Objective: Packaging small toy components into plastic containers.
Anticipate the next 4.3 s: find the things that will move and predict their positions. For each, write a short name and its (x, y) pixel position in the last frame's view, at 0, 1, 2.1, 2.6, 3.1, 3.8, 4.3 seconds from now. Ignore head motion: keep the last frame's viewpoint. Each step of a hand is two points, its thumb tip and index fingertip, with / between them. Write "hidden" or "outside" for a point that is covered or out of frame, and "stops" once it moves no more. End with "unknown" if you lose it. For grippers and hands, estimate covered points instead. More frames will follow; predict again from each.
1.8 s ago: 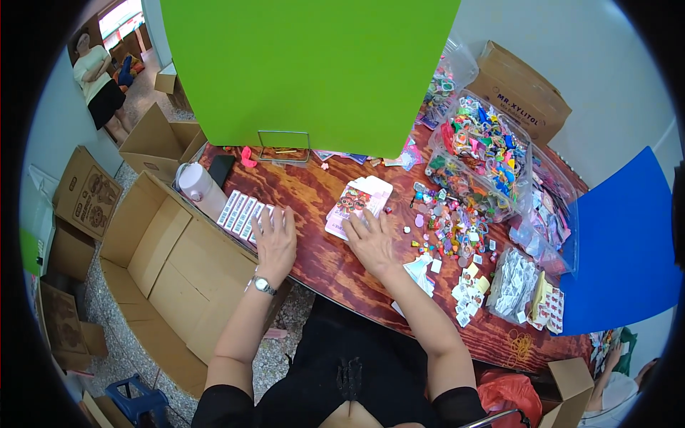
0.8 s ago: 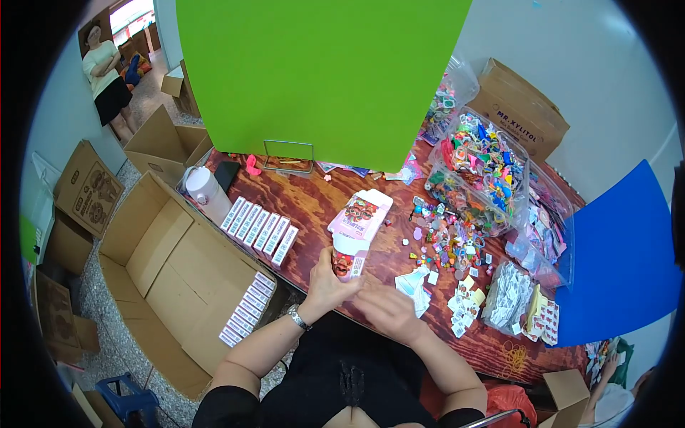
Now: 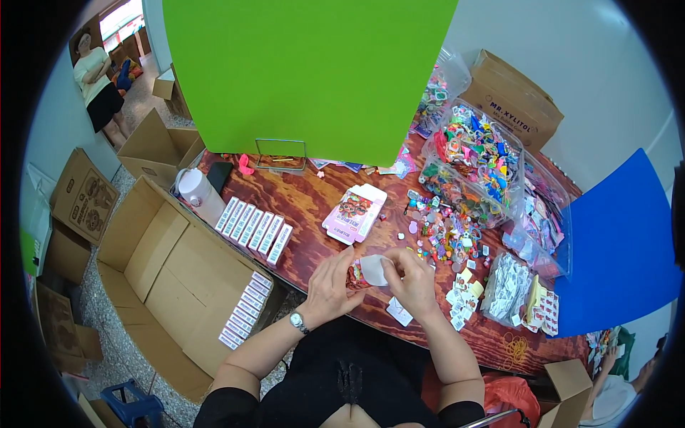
pink printed toy carton: (364, 273) (360, 274) (358, 286) (359, 278) (363, 278) (365, 278) (369, 271)
flat white sachet: (412, 277) (412, 277) (412, 277) (409, 279) (381, 274) hidden hidden
left hand: (363, 287)/(351, 248) (363, 289)/(353, 249) (372, 307)/(353, 252) (367, 297)/(354, 259) (368, 295)/(357, 264) (366, 295)/(354, 262) (374, 288)/(362, 254)
right hand: (383, 264)/(388, 258) (373, 276)/(373, 265) (381, 280)/(376, 271) (409, 279)/(426, 261) (392, 280)/(393, 275) (426, 234)/(425, 225) (384, 271)/(385, 257)

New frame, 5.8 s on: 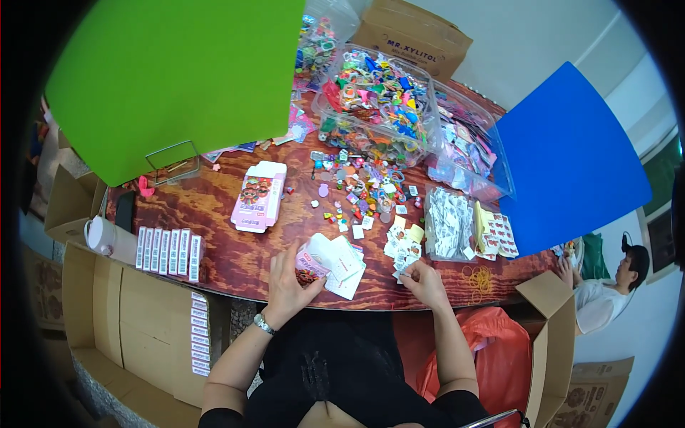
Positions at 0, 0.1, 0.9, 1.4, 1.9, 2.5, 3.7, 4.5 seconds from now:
pink printed toy carton: (312, 260) (315, 264) (307, 265) (304, 270) (301, 269) (286, 268) (204, 258) (204, 258)
pink printed toy carton: (257, 196) (257, 196) (257, 196) (257, 196) (257, 196) (257, 196) (255, 234) (270, 260)
small square sticker: (402, 277) (388, 267) hidden hidden hidden hidden hidden hidden
left hand: (323, 279)/(300, 241) (325, 279)/(303, 242) (322, 284)/(302, 256) (320, 285)/(289, 249) (316, 282)/(284, 242) (303, 281)/(260, 241) (249, 257)/(214, 227) (292, 270)/(252, 240)
right hand: (400, 278)/(410, 275) (384, 271)/(393, 268) (324, 271)/(320, 257) (319, 272)/(315, 260) (316, 269)/(306, 259) (302, 271)/(296, 256) (284, 273)/(268, 265) (293, 265)/(288, 248)

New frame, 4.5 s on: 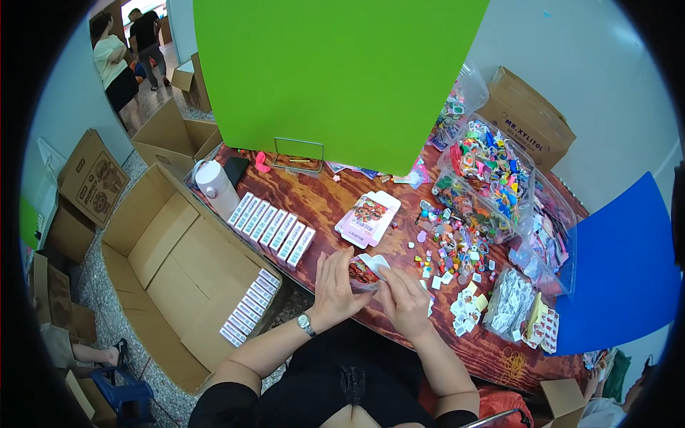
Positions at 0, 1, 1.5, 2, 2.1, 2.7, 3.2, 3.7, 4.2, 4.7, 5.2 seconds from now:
pink printed toy carton: (364, 272) (367, 281) (368, 280) (368, 280) (376, 276) (363, 286) (368, 287) (368, 283) (372, 284) (377, 286) (384, 290)
flat white and pink sachet: (419, 293) (419, 293) (419, 293) (419, 293) (419, 293) (419, 293) (412, 297) (395, 280) hidden hidden hidden
left hand: (371, 290)/(352, 250) (371, 295)/(371, 266) (365, 297)/(359, 253) (371, 300)/(364, 255) (381, 304)/(372, 257) (375, 314)/(365, 261) (373, 308)/(365, 267) (379, 302)/(367, 269) (373, 301)/(363, 267) (378, 305)/(369, 270) (385, 309)/(378, 272)
right hand: (379, 285)/(383, 269) (385, 281)/(381, 271) (375, 289)/(377, 278) (377, 289)/(381, 278) (393, 283)/(395, 272) (388, 299)/(393, 278) (420, 291)/(425, 282) (414, 286)/(416, 279) (420, 299)/(420, 287) (461, 302)/(470, 297) (468, 298)/(473, 299)

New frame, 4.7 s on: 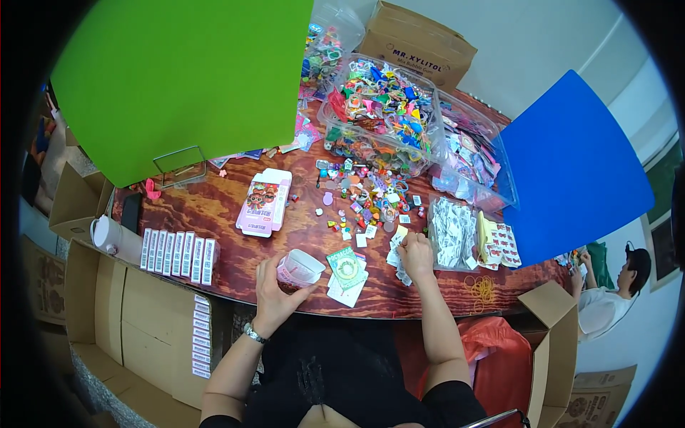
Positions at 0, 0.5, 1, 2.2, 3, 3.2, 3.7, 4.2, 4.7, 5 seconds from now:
pink printed toy carton: (299, 270) (307, 271) (311, 271) (308, 263) (309, 254) (301, 256) (297, 258) (293, 266) stops
left hand: (310, 287)/(284, 256) (318, 289)/(294, 255) (323, 288)/(301, 255) (320, 283)/(293, 246) (321, 274)/(291, 240) (319, 274)/(286, 236) (316, 277)/(286, 246) (315, 282)/(282, 249) (309, 281)/(281, 242) (310, 279)/(268, 239)
right hand: (400, 247)/(407, 240) (406, 242)/(411, 241) (404, 281)/(411, 272) (366, 232)/(366, 221) (354, 216)/(352, 207) (315, 253)/(309, 243) (316, 269)/(311, 257) (312, 270)/(306, 256) (311, 271)/(301, 258) (312, 273)/(306, 257)

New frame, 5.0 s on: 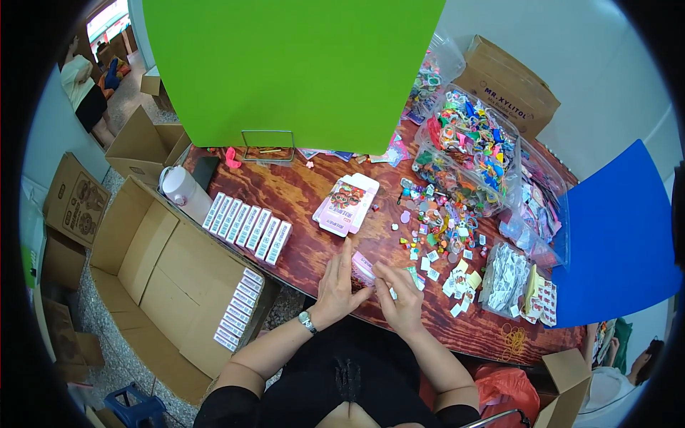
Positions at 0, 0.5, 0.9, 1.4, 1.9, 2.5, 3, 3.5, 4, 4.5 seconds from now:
pink printed toy carton: (362, 270) (351, 264) (286, 240) (291, 238) (291, 246) stops
pink printed toy carton: (346, 203) (346, 203) (346, 203) (354, 209) (339, 242) (352, 253) (361, 258) (361, 263) (357, 266) (355, 267)
left hand: (370, 286)/(345, 239) (350, 284)/(341, 241) (296, 245)/(300, 219) (307, 241)/(295, 211) (360, 269)/(321, 226) (359, 273)/(334, 235) (357, 270)/(344, 237) (361, 280)/(355, 251) (362, 283)/(353, 248) (360, 281)/(339, 239)
right hand: (377, 281)/(378, 265) (361, 272)/(357, 256) (343, 237)/(345, 208) (365, 244)/(362, 229) (360, 287)/(355, 277) (362, 272)/(366, 252) (356, 276)/(362, 250) (361, 281)/(364, 266) (368, 268)/(366, 258) (367, 279)/(367, 263)

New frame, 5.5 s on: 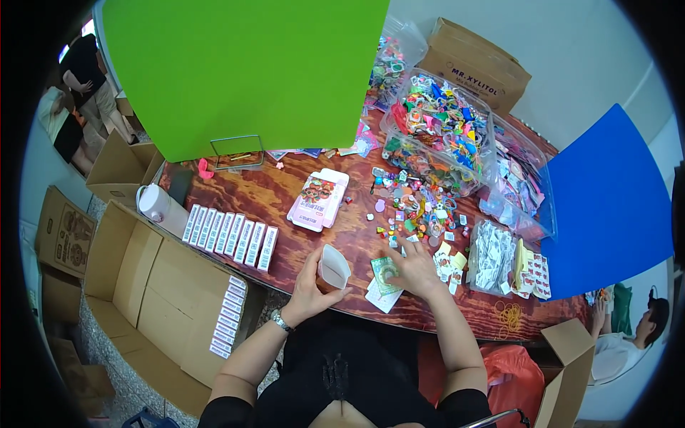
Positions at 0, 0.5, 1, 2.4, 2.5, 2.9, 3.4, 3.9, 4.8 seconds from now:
pink printed toy carton: (332, 270) (338, 263) (344, 268) (348, 269) (349, 270) (347, 271) (353, 274) (361, 270) (349, 268)
flat green sachet: (386, 274) (397, 252) (352, 270) (350, 270) (350, 271) (348, 271) (355, 273) (364, 269) (348, 269)
small square sticker: hidden hidden hidden hidden hidden hidden (444, 264) (414, 261) hidden
left hand: (347, 290)/(326, 247) (350, 282)/(329, 251) (354, 283)/(332, 261) (352, 290)/(335, 260) (353, 290)/(336, 260) (352, 289)/(336, 261) (359, 293)/(342, 263) (366, 286)/(349, 257) (357, 290)/(340, 261)
right hand: (390, 277)/(389, 248) (413, 250)/(416, 244) (373, 271)/(371, 262) (421, 257)/(428, 241) (407, 255)/(416, 238) (428, 244)/(430, 242) (443, 271)/(444, 260) (411, 265)/(416, 262) (362, 279)/(365, 257)

